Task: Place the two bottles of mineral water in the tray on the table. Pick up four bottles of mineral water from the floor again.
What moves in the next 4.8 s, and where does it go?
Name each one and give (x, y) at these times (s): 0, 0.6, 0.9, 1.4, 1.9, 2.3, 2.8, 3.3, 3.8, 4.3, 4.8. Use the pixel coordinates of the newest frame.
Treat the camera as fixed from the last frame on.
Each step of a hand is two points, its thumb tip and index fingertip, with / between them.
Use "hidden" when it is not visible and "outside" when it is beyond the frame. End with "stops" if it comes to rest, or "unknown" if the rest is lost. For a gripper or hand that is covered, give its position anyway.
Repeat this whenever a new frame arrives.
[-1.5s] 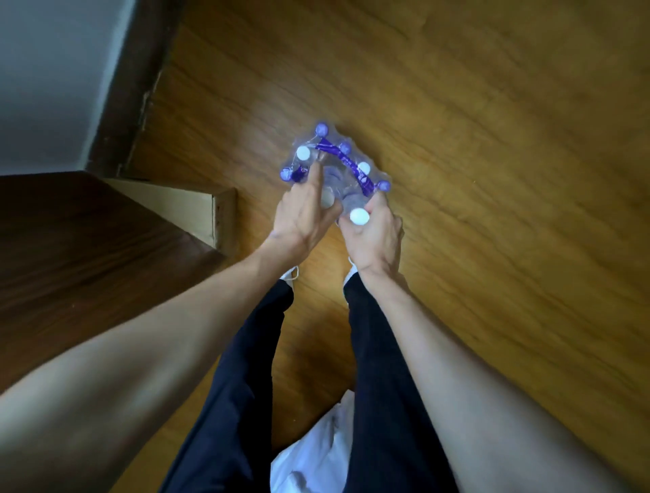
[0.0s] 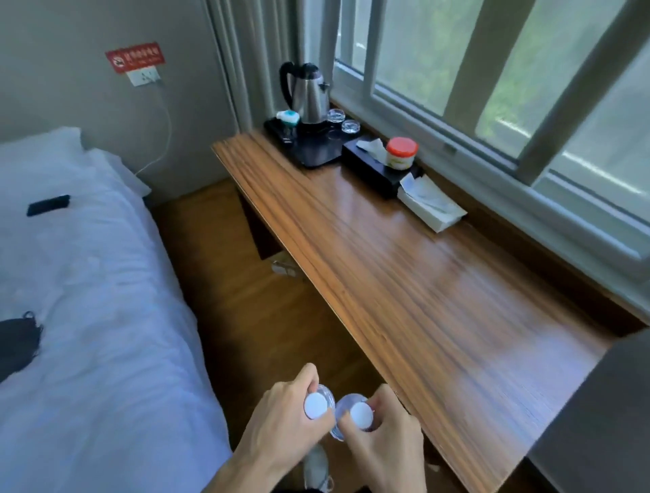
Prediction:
clear water bottle with white cap and blue label: (319, 401) (241, 262) (227, 202) (233, 143) (259, 121) (271, 117) (273, 120) (272, 125) stops
clear water bottle with white cap and blue label: (351, 415) (267, 258) (251, 195) (254, 149) (271, 130) (281, 129) (284, 134) stops
left hand: (340, 412)/(314, 402) (251, 249)/(230, 246) (231, 186)/(214, 183) (238, 126)/(223, 120) (259, 106)/(251, 98) (272, 99)/(266, 92) (275, 100)/(271, 93) (272, 80)/(277, 73) (303, 165)/(330, 151) (324, 280)/(370, 272) (448, 478)/outside
right hand: (335, 415)/(366, 419) (250, 245)/(269, 242) (233, 179)/(253, 176) (242, 125)/(256, 127) (260, 101)/(268, 108) (271, 95)/(279, 104) (271, 97)/(283, 105) (279, 96)/(293, 100) (305, 176)/(339, 187) (318, 307)/(357, 342) outside

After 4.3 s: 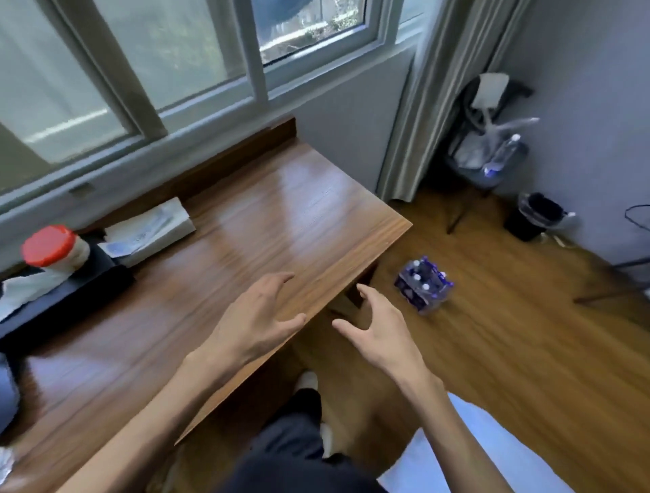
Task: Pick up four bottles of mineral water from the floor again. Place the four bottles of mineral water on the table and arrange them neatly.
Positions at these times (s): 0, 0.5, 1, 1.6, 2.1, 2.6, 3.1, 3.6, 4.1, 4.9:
clear water bottle with white cap and blue label: hidden hidden hidden (449, 249) (419, 279) (428, 268) (470, 223) (489, 195) (416, 262) (251, 473)
clear water bottle with white cap and blue label: hidden hidden hidden (454, 257) (427, 284) (436, 274) (483, 235) (502, 206) (423, 247) (266, 420)
left hand: (307, 311)/(293, 265) (425, 225)/(421, 197) (457, 210)/(449, 191) (444, 250)/(435, 247) (420, 281)/(413, 273) (428, 270)/(423, 263) (475, 228)/(464, 221) (493, 195)/(483, 192) (422, 251)/(408, 260) (246, 461)/outside
right hand: (334, 319)/(358, 280) (450, 256)/(471, 241) (483, 237)/(497, 235) (454, 268)/(459, 269) (422, 282)/(429, 284) (432, 274)/(440, 275) (482, 236)/(488, 233) (503, 207)/(511, 200) (426, 248)/(428, 234) (260, 441)/(251, 408)

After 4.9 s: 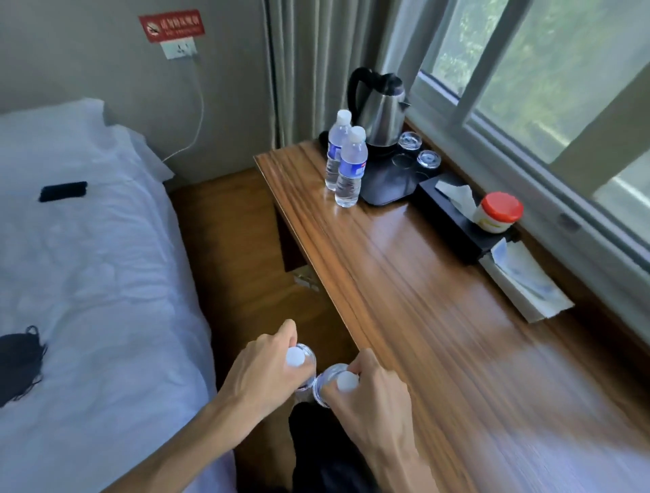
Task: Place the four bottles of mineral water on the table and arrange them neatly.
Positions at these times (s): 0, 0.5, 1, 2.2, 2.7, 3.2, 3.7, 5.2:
clear water bottle with white cap and blue label: (301, 364) (251, 219) (256, 130) (312, 127) (313, 143) (316, 152) (299, 108) (404, 133)
clear water bottle with white cap and blue label: (334, 384) (276, 234) (273, 152) (321, 138) (324, 154) (327, 164) (337, 164) (418, 144)
left hand: (309, 360)/(290, 354) (265, 219)/(245, 210) (264, 136)/(251, 124) (323, 131)/(318, 119) (299, 154)/(319, 134) (313, 166)/(326, 147) (296, 120)/(308, 108) (403, 144)/(406, 129)
right hand: (321, 377)/(347, 371) (262, 232)/(283, 226) (271, 146)/(288, 153) (324, 125)/(336, 140) (310, 154)/(346, 168) (313, 163)/(340, 163) (324, 160)/(346, 171) (400, 142)/(423, 149)

